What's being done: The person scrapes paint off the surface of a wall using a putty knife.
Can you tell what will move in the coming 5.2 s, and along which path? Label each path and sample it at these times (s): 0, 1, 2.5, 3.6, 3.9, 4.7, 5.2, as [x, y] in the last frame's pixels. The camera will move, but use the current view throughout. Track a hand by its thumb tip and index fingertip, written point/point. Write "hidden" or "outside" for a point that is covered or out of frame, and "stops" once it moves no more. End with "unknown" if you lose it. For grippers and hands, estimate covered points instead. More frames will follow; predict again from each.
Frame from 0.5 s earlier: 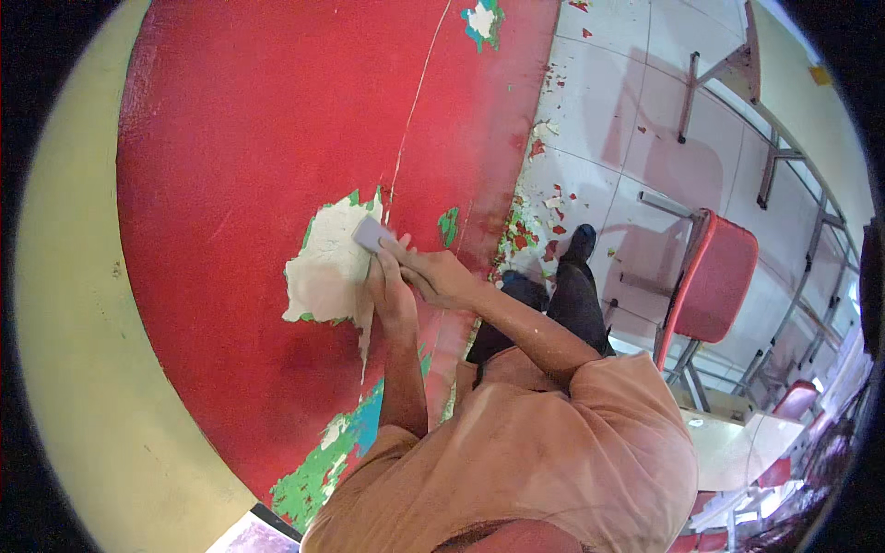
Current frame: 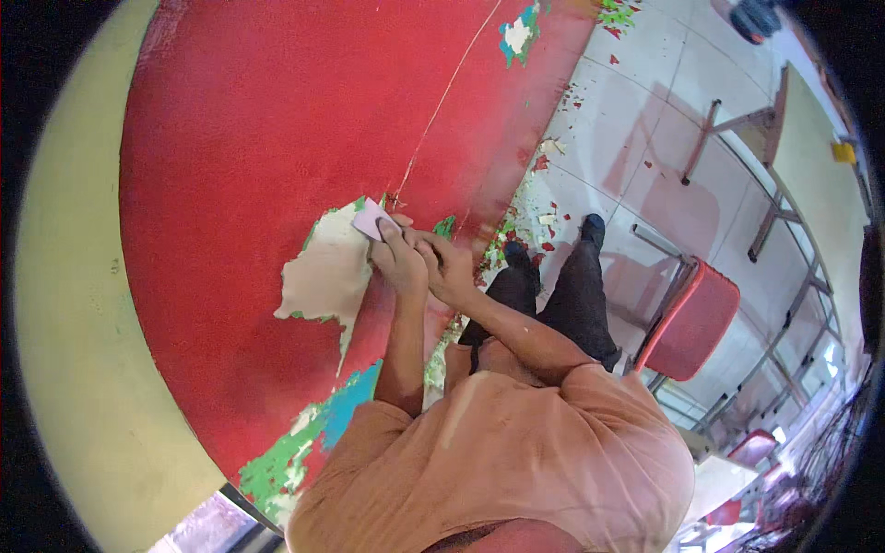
metal putty knife: [379, 224] [389, 231] [356, 204] [392, 238] [394, 239] [363, 236] [367, 241]
left hand: [389, 222]/[415, 232] [410, 230]/[430, 233] [393, 210]/[417, 223] [404, 234]/[430, 239] [404, 231]/[426, 238] [403, 237]/[410, 233] [379, 230]/[406, 234]
right hand: [428, 254]/[425, 239] [424, 241]/[423, 222] [412, 231]/[416, 217] [445, 265]/[435, 235] [441, 264]/[432, 232] [417, 254]/[405, 223] [414, 251]/[404, 221]

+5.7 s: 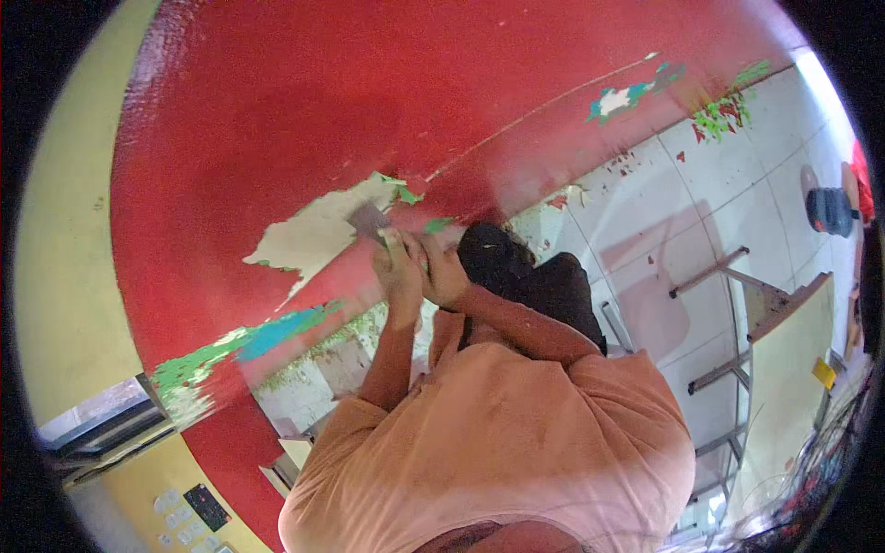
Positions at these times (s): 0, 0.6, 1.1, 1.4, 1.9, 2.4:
metal putty knife: [373, 225] [389, 219] [406, 196] [392, 200] [396, 187] [416, 183]
left hand: [386, 222]/[408, 239] [396, 231]/[397, 244] [323, 278]/[331, 250] [308, 289]/[318, 271] [297, 290]/[311, 276] [307, 283]/[322, 271]
right hand: [409, 262]/[410, 229] [408, 272]/[426, 241] [384, 244]/[406, 210] [366, 253]/[390, 223] [370, 237]/[396, 203] [394, 222]/[417, 187]

